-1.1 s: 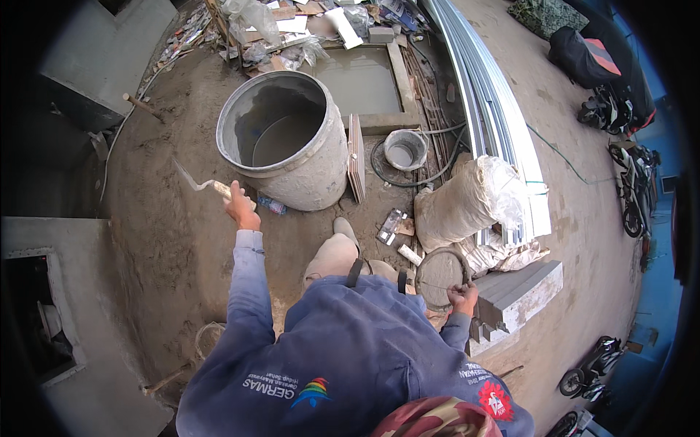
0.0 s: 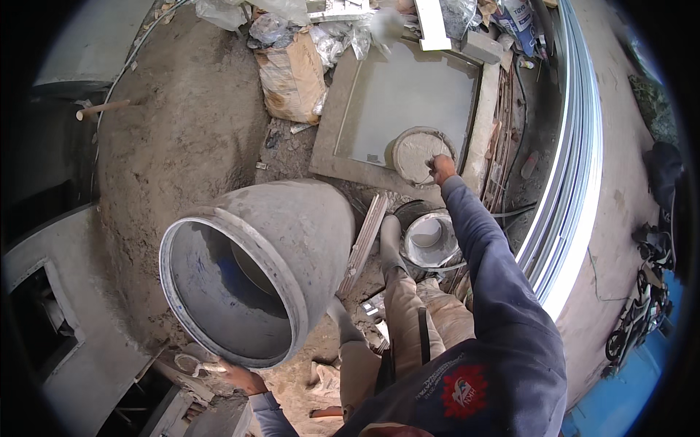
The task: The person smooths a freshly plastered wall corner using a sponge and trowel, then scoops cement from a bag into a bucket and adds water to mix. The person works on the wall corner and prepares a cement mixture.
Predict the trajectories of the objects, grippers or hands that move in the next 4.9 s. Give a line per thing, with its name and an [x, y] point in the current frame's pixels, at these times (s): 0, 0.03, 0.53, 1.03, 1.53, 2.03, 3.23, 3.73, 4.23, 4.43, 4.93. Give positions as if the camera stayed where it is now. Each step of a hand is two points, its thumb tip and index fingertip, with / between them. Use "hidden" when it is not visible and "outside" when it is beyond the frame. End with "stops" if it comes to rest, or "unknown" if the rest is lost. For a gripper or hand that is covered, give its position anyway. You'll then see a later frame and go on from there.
metal trowel with pale handle: [201, 367] [200, 369] [202, 369] [195, 377] [197, 377] [197, 377] [200, 376] [191, 385] [194, 384] [199, 377] [189, 384]
dark bucket filled with cement: [422, 155] [420, 152] [425, 117] [412, 129] [415, 128] [414, 128] [422, 119] [409, 130] [413, 110] [419, 101] [415, 93]
left hand: [216, 357]/[226, 356] [215, 358]/[225, 357] [219, 358]/[221, 352] [211, 369]/[213, 367] [211, 370]/[212, 369] [214, 368]/[206, 375] [214, 370]/[219, 366] [206, 379]/[208, 376] [219, 369]/[222, 370] [226, 363]/[229, 364] [226, 371]/[228, 374]
right hand: [433, 158]/[428, 156] [430, 152]/[424, 150] [434, 121]/[432, 119] [421, 142]/[422, 133] [429, 145]/[429, 133] [424, 143]/[429, 140] [441, 125]/[441, 126] [423, 136]/[423, 137] [431, 120]/[433, 120] [438, 111]/[441, 112] [436, 100]/[435, 99]

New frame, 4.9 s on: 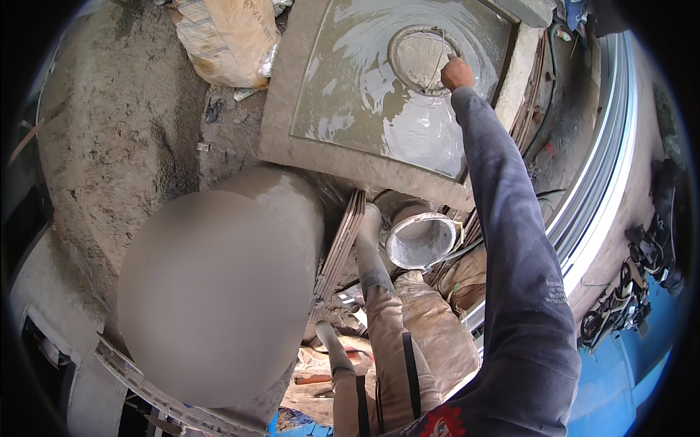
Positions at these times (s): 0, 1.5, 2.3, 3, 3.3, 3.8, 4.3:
metal trowel with pale handle: [179, 429] [178, 425] [181, 412] [186, 408] [189, 406] [182, 390] [179, 389]
dark bucket filled with cement: [424, 60] [440, 67] [440, 67] [440, 67] [440, 67] hidden hidden
light gray cement-stained bucket: [420, 238] [419, 255] [463, 209] [467, 230] [462, 315] hidden outside
left hand: [206, 413]/[209, 407] [186, 418]/[188, 411] [191, 411]/[191, 397] [195, 405]/[199, 394] [198, 404]/[208, 390] [193, 390]/[203, 382] [192, 392]/[205, 385]
right hand: [448, 64]/[447, 61] [438, 259]/[446, 254] [483, 189]/[485, 188] [475, 223]/[473, 226] [485, 275]/[482, 272] outside [170, 331]/[163, 308]

